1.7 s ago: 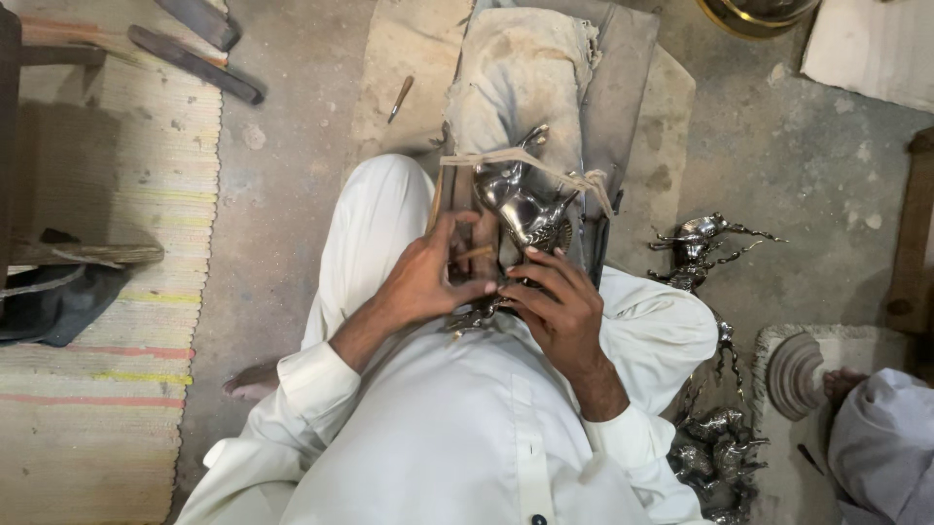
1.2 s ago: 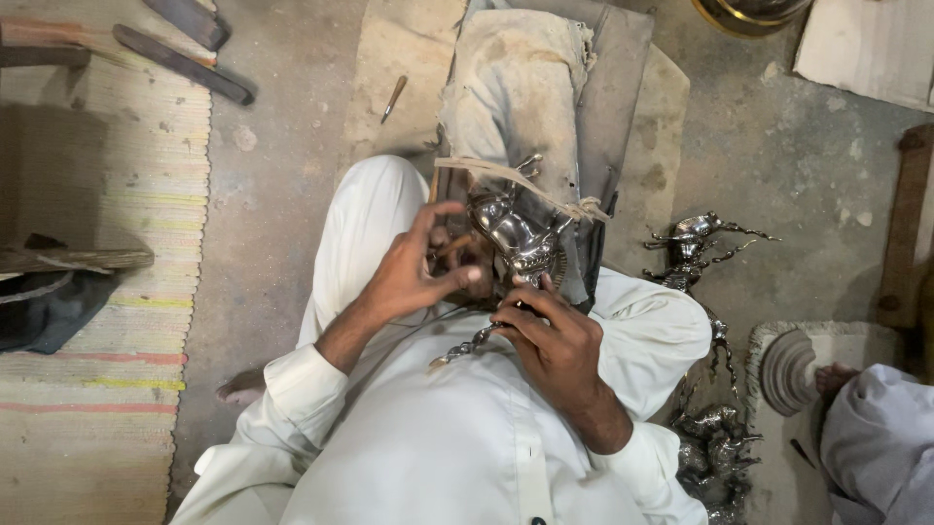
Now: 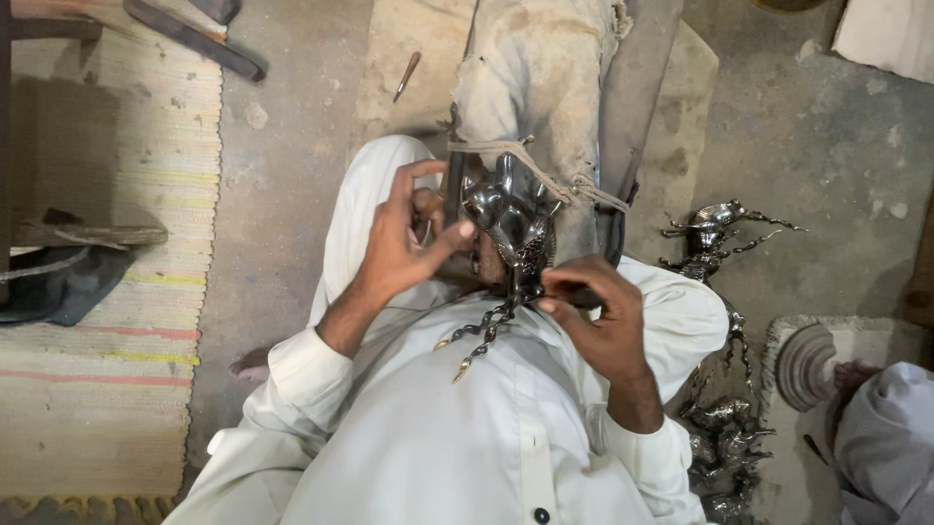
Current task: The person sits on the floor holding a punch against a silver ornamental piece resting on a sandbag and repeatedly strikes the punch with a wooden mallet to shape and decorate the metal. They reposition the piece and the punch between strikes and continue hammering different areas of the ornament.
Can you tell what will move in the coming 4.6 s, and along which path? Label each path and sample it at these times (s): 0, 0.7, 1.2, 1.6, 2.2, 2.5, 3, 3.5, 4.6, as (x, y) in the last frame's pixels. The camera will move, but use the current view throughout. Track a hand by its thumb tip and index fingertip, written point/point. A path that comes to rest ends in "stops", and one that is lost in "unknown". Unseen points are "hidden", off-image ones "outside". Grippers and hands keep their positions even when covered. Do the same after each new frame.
silver antelope figurine: (514, 226) (526, 247) stops
wooden-handled punch: (428, 209) (415, 166) (480, 188) (490, 195) (486, 213) (484, 211) (489, 212) (494, 201) hidden
dark wooden mallet stick: hidden hidden hidden (713, 184) (686, 159) (710, 161) (711, 164) (710, 154) (689, 192)
left hand: (468, 226)/(443, 164) (436, 199)/(424, 165) (509, 221)/(489, 182) (516, 224)/(494, 192) (514, 226)/(494, 212) (513, 229)/(491, 212) (516, 233)/(493, 215) (519, 230)/(499, 217) (485, 219)/(480, 216)
right hand: (532, 298)/(540, 269) (604, 226)/(604, 218) (574, 226)/(583, 225) (675, 191)/(679, 167) (672, 177)/(657, 141) (691, 173)/(662, 125) (693, 165)/(677, 135) (695, 168)/(690, 124) (681, 203)/(658, 160)

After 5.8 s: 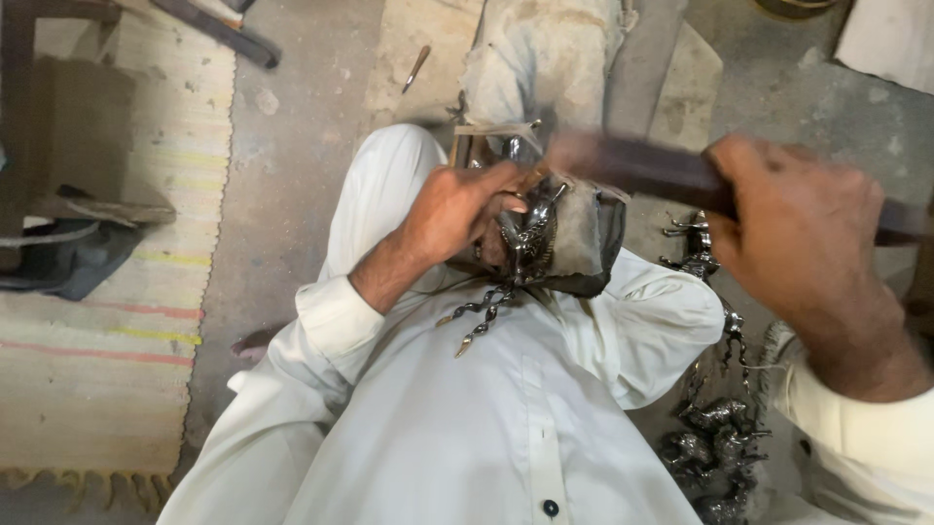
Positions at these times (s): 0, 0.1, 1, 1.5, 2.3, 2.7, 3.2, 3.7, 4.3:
wooden-handled punch: (528, 181) (526, 191) (516, 192) (511, 193) hidden hidden (549, 213) (528, 209) (504, 204)
dark wooden mallet stick: (737, 185) (735, 195) (718, 203) (716, 202) (712, 209) (719, 197) (705, 207) (711, 202) (717, 184)
left hand: (512, 206)/(520, 175) (500, 208)/(528, 179) (498, 217)/(515, 193) (510, 215)/(508, 187) (513, 222)/(507, 213) (512, 224)/(515, 205) (499, 242)/(543, 202) (511, 221)/(498, 217) (516, 223)/(504, 204)
right hand: (708, 210)/(715, 174) (709, 210)/(714, 177) (704, 213)/(702, 186) (699, 217)/(695, 183) (699, 199)/(686, 185) (711, 207)/(697, 173) (705, 227)/(718, 196) (689, 200)/(681, 172) (693, 191)/(689, 158)

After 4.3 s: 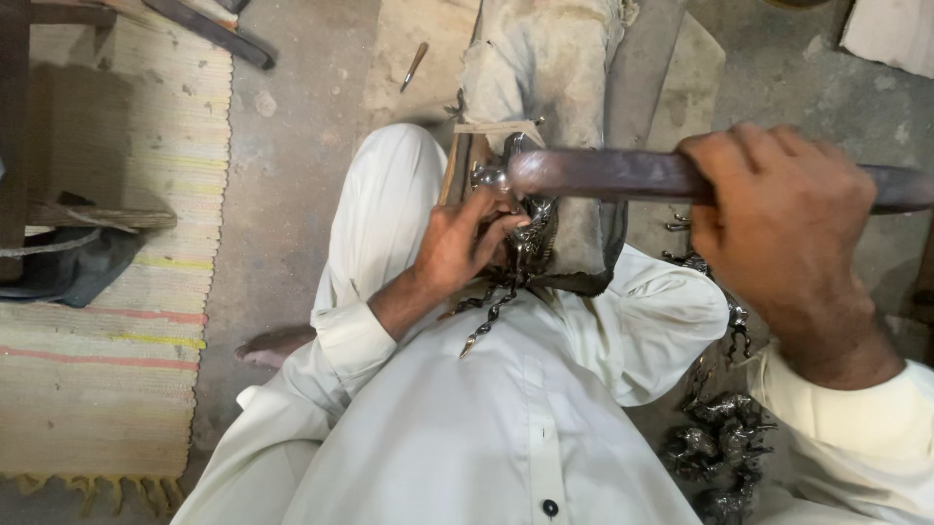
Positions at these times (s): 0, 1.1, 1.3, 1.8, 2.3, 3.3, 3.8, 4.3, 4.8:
silver antelope figurine: (531, 229) (531, 229) (531, 229) (531, 229) (531, 229) (531, 229) (531, 229) (543, 204) (536, 216)
wooden-handled punch: (505, 203) (572, 237) (566, 212) (510, 191) (547, 193) (571, 199) (573, 217) (528, 119) (497, 94)
dark wooden mallet stick: (721, 179) (688, 269) (732, 272) (658, 227) (721, 204) (651, 264) (700, 260) (527, 266) (594, 251)
left hand: (518, 222)/(505, 203) (534, 233)/(572, 227) (530, 236)/(568, 207) (522, 216)/(512, 185) (538, 220)/(535, 192) (543, 219)/(561, 197) (546, 226)/(570, 204) (543, 156)/(540, 121) (531, 117)/(513, 86)
right hand: (697, 187)/(693, 154) (696, 279)/(715, 258) (683, 277)/(711, 271) (646, 242)/(673, 223) (709, 226)/(711, 187) (656, 282)/(669, 260) (669, 260)/(695, 247) (519, 313)/(528, 293) (547, 265)/(569, 261)

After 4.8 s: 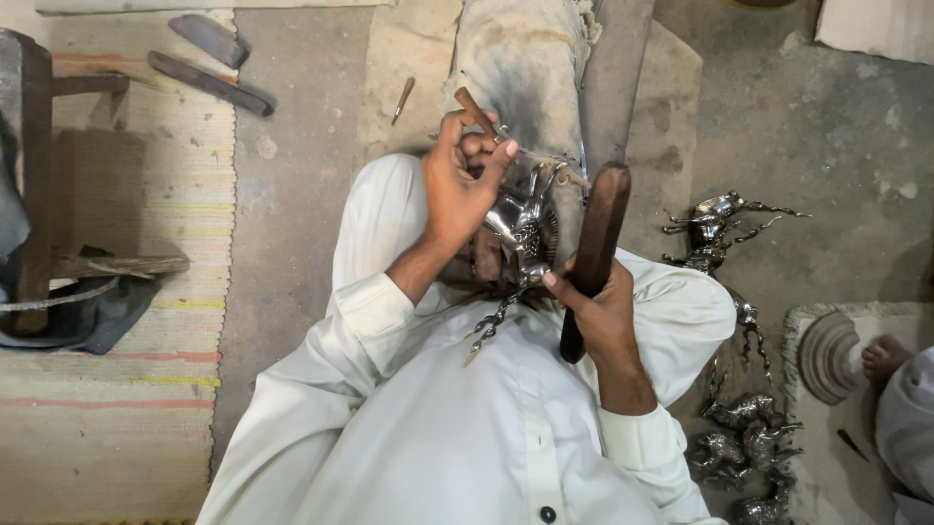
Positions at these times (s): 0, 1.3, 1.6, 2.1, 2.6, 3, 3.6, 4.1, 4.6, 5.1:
silver antelope figurine: (524, 229) (549, 230) stops
wooden-handled punch: (480, 118) (497, 162) (508, 175) (544, 183) (558, 181) (507, 182) (529, 179) (559, 180) (573, 194) (580, 203)
dark wooden mallet stick: (593, 260) (629, 269) (634, 208) (706, 161) (719, 167) (691, 173) (727, 138) (729, 185) (695, 230) (669, 243)
left hand: (514, 136)/(495, 109) (520, 197)/(500, 172) (525, 201)/(500, 184) (540, 211)/(533, 180) (540, 210)/(546, 177) (524, 208)/(504, 171) (533, 206)/(519, 181) (546, 212)/(544, 185) (552, 222)/(568, 189) (540, 211)/(565, 195)
right hand: (547, 277)/(568, 272) (610, 276)/(604, 257) (619, 249)/(625, 210) (691, 191)/(681, 141) (706, 184)/(712, 142) (675, 195)/(678, 154) (713, 162)/(699, 114) (720, 209)/(722, 172) (695, 247)/(708, 218) (675, 271)/(689, 243)

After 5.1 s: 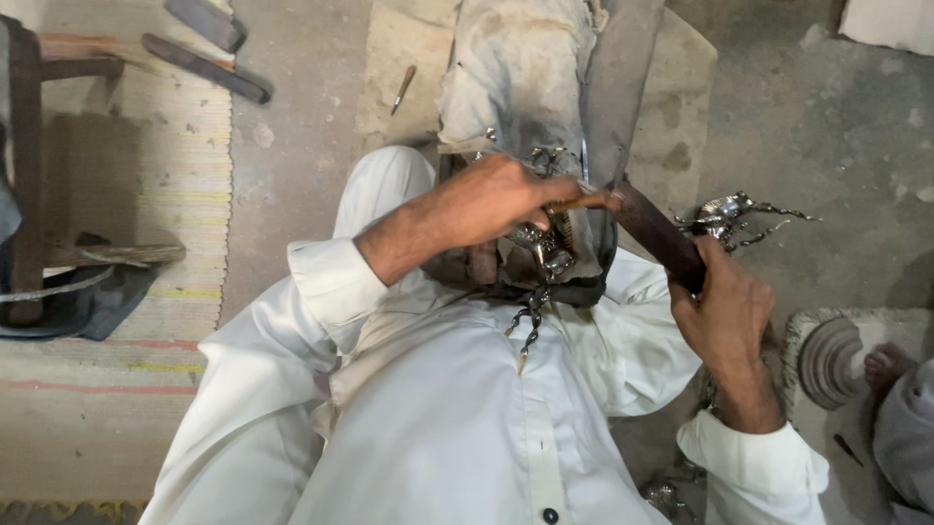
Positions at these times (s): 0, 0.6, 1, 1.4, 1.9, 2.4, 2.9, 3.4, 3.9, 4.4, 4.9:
wooden-handled punch: (581, 203) (573, 193) (539, 187) (504, 194) (495, 200) (494, 190) (510, 174) (533, 164) (582, 174) (580, 196) (581, 182)
dark wooden mallet stick: (671, 245) (721, 208) (715, 185) (706, 159) (697, 160) (689, 139) (713, 117) (735, 113) (725, 187) (678, 228) (712, 204)
left hand: (539, 210)/(566, 194) (532, 211)/(557, 184) (506, 218)/(524, 180) (521, 208)/(497, 193) (517, 214)/(492, 197) (520, 196)/(490, 179) (528, 197)/(502, 188) (534, 193)/(523, 162) (555, 204)/(568, 175) (548, 224)/(575, 188) (550, 211)/(575, 174)
right hand: (676, 273)/(691, 246) (706, 230)/(726, 211) (704, 203)/(703, 169) (683, 160)/(677, 142) (680, 172)/(658, 138) (666, 146)/(651, 118) (706, 123)/(684, 97) (739, 146)/(723, 100) (716, 202)/(730, 182) (671, 257)/(691, 230) (699, 223)/(726, 208)

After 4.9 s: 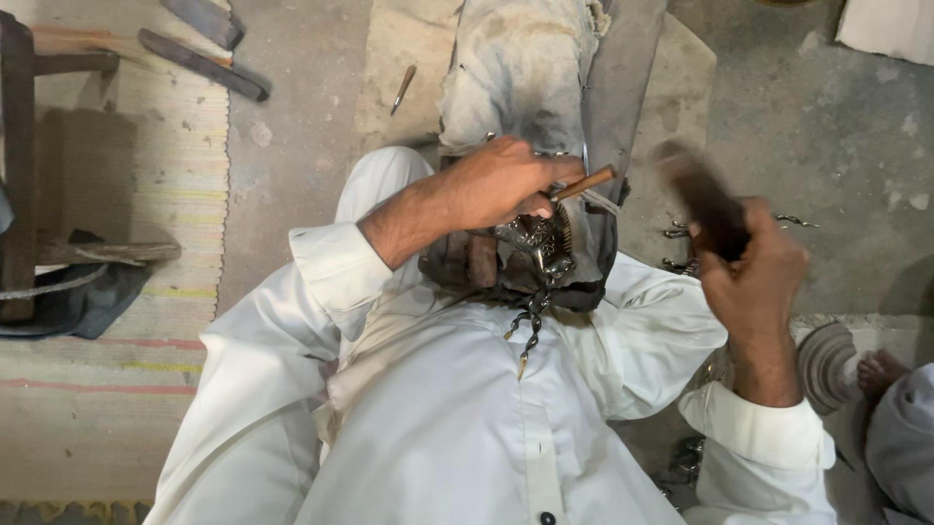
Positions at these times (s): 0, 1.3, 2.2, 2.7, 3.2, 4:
wooden-handled punch: (581, 185) (527, 172) (578, 188) (575, 184) (548, 175) (514, 186)
dark wooden mallet stick: (711, 209) (725, 149) (723, 207) (702, 206) (697, 153) (708, 162)
left hand: (549, 213)/(575, 177) (530, 204)/(512, 177) (546, 217)/(572, 181) (536, 212)/(562, 182) (535, 206)/(534, 172) (520, 210)/(501, 189)
right hand: (698, 228)/(725, 213) (712, 171)/(697, 129) (686, 224)/(720, 224) (689, 225)/(717, 207) (690, 183)/(709, 155) (694, 178)/(686, 145)

